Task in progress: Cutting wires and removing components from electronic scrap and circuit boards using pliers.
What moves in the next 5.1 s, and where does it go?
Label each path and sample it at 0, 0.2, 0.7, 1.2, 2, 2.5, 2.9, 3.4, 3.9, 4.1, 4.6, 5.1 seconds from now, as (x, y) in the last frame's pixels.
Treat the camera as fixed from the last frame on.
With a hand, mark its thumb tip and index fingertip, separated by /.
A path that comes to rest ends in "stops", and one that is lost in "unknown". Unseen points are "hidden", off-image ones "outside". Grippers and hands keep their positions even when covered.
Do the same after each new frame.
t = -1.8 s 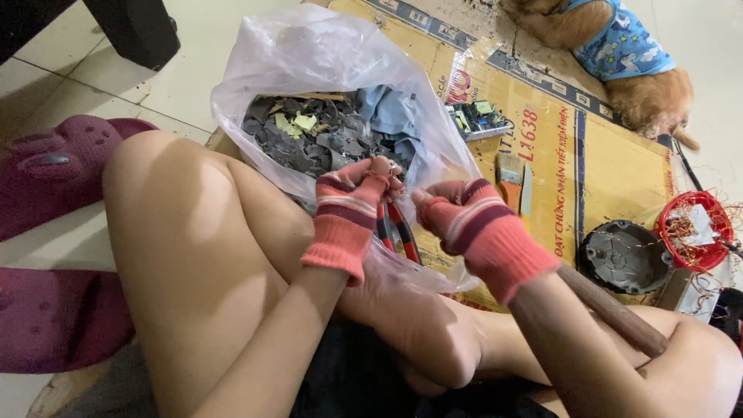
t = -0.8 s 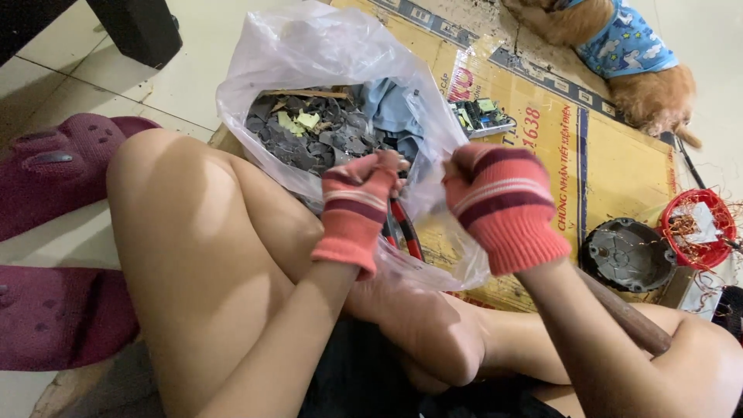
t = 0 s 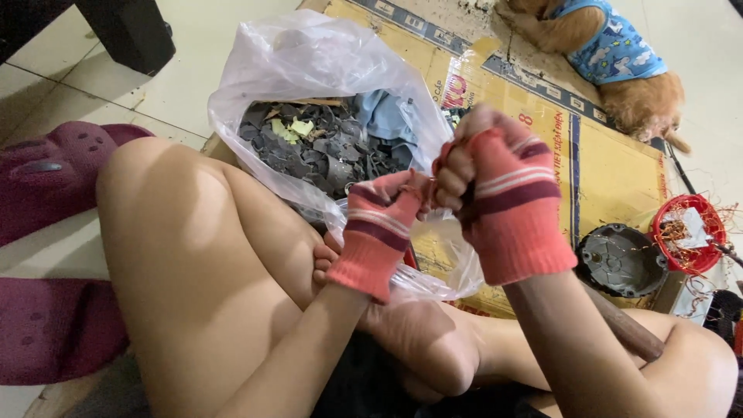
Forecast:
small coil component: (431, 189) (438, 187) (434, 204) (464, 210) (452, 196) (417, 199) (417, 207) (410, 208) (410, 208) (415, 211) (453, 202) (409, 200)
tangled thin copper wire: (446, 182) (448, 185) hidden hidden (474, 182) (425, 241) (422, 218) (423, 212) (416, 222) (413, 225) (467, 242) (427, 220)
left hand: (425, 187)/(432, 191) (430, 184)/(436, 183) (440, 189)/(443, 189) (461, 214)/(457, 206) (442, 194)/(446, 206) (412, 195)/(412, 186) (414, 202)/(418, 189) (408, 214)/(404, 214) (413, 197)/(406, 208) (415, 194)/(416, 219) (443, 221)/(459, 182) (414, 204)/(409, 203)
right hand: (462, 129)/(470, 137) (469, 121)/(451, 131) (489, 73)/(470, 108) (529, 41)/(506, 76) (516, 73)/(498, 111) (408, 216)/(406, 194) (416, 222)/(404, 215) (406, 215)/(386, 213) (418, 214)/(399, 210) (430, 229)/(403, 220) (458, 203)/(469, 229) (415, 187)/(438, 223)

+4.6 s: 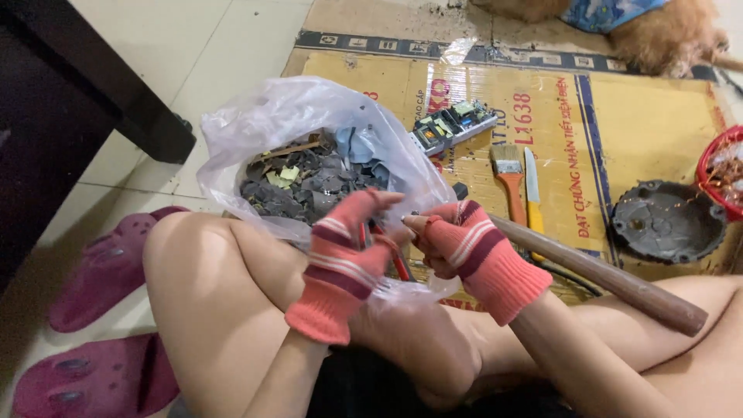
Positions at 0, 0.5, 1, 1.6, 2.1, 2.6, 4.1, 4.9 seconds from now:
small coil component: (407, 218) (356, 231) (364, 228) (371, 226) (417, 243) (406, 232) hidden (364, 174)
tangled thin copper wire: (432, 252) (371, 246) hidden hidden (442, 204) (425, 219) (416, 206) (392, 228)
left hand: (400, 239)/(401, 199) (366, 232)/(362, 232) (354, 219)/(337, 231) (362, 208)/(371, 240) (418, 230)/(425, 248) (404, 196)/(397, 256) (351, 164)/(363, 199) (364, 188)/(369, 175)
right hand: (416, 217)/(427, 240) (356, 218)/(379, 247) (348, 258)/(371, 272) (373, 260)/(388, 274) (420, 202)/(418, 198) (418, 205)/(404, 183) (398, 194)/(396, 198) (391, 184)/(386, 193)

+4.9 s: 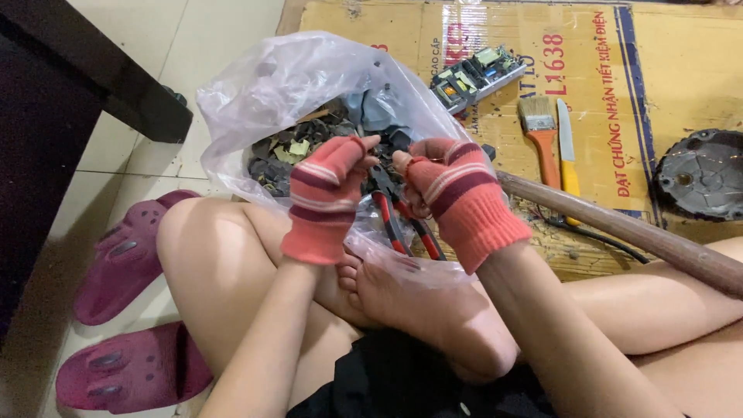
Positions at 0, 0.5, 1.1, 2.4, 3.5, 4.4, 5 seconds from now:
small coil component: (378, 144) (381, 168) (382, 178) (396, 177) (379, 166) (386, 166) (376, 159)
tangled thin copper wire: (411, 202) (420, 188) hidden hidden hidden hidden (414, 250)
left hand: (379, 160)/(384, 145) (366, 148)/(385, 157) (378, 162)/(388, 185) (396, 180)/(399, 189) (365, 164)/(377, 162) (385, 168)/(389, 173) (373, 160)/(378, 159)
right hand: (408, 153)/(404, 164) (412, 187)/(402, 188) (418, 175)/(422, 186) (406, 180)/(405, 180) (399, 161)/(385, 169) (397, 177)/(388, 183) (392, 160)/(387, 159)

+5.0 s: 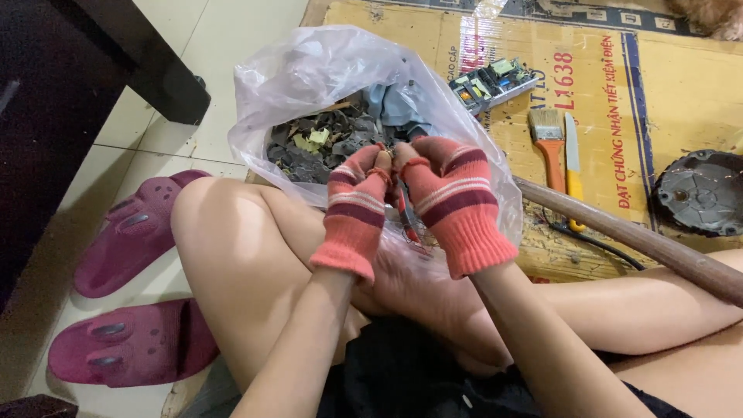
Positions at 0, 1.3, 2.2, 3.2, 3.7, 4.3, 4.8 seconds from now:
small coil component: (389, 151) (403, 156) (396, 175) (416, 186) (414, 178) (414, 189) (418, 182)
tangled thin copper wire: (420, 239) (432, 238) (448, 252) (469, 252) (468, 250) (472, 252) (475, 249)
left hand: (385, 153)/(389, 153) (400, 165)/(401, 158) (396, 200)/(392, 139) (418, 192)/(412, 192) (419, 191)/(409, 195) (404, 179)/(407, 200) (397, 168)/(411, 199)
right hand: (408, 151)/(401, 151) (428, 155)/(416, 159) (417, 178)/(405, 189) (433, 180)/(427, 199) (431, 166)/(425, 187) (426, 175)/(424, 197) (439, 195)/(435, 204)

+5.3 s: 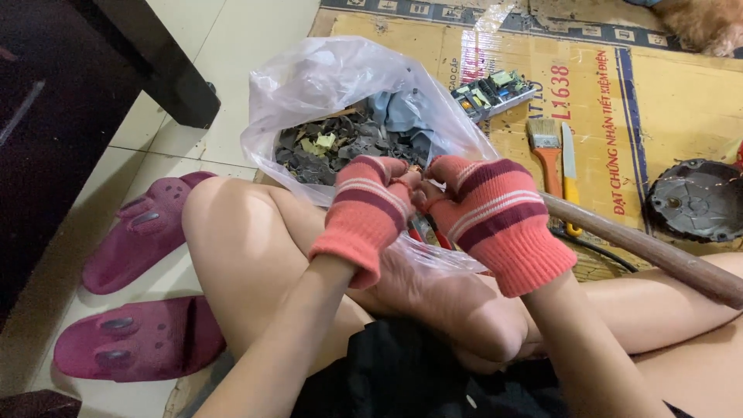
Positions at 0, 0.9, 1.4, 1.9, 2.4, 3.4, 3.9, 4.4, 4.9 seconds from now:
small coil component: (416, 171) (393, 179) (394, 153) (379, 164) (406, 183) (439, 222) (427, 199) (414, 180) (375, 159)
tangled thin copper wire: (439, 192) (424, 192) (450, 181) (473, 170) (463, 156) (472, 170) (473, 183) (457, 191) (435, 206)
left hand: (417, 173)/(417, 172) (387, 189)/(399, 178) (386, 165)/(401, 165) (380, 173)/(388, 176) (403, 185)/(410, 190) (422, 234)/(439, 236) (408, 206)/(421, 201) (416, 202)/(423, 200) (402, 200)/(406, 197)
right hand: (428, 189)/(432, 185) (438, 209)/(435, 207) (431, 182)/(414, 174) (481, 88)/(478, 92) (439, 153)/(450, 113) (429, 164)/(452, 186) (458, 131)/(448, 167) (425, 189)/(418, 202) (408, 202)/(416, 232)

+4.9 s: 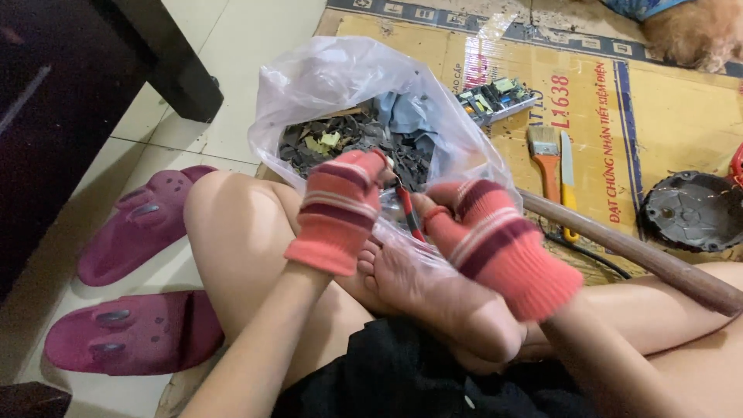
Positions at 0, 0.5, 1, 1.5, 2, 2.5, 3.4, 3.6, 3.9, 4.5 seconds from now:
small coil component: (389, 161) (390, 148) (402, 155) (412, 174) (440, 214) (433, 209) (455, 172) (435, 181) (430, 192) (422, 201)
tangled thin copper wire: (447, 210) (458, 191) (471, 169) (485, 145) (467, 157) (454, 216) (474, 230) (462, 233) (453, 239) (455, 214)
left hand: (413, 203)/(418, 201) (423, 208)/(430, 202) (418, 207)/(426, 195) (430, 211)/(437, 195) (433, 227)/(444, 223) (421, 209)/(428, 218) (416, 202)/(424, 186) (453, 192)/(440, 180) (428, 196)/(431, 202) (412, 215)/(421, 192)
right hand: (420, 205)/(427, 235) (412, 208)/(421, 228) (431, 173)/(437, 195) (480, 92)/(507, 139) (438, 170)/(444, 137) (434, 226)/(430, 206) (465, 176)/(461, 194) (449, 187)/(446, 198) (432, 192)/(428, 187) (436, 206)/(443, 212)

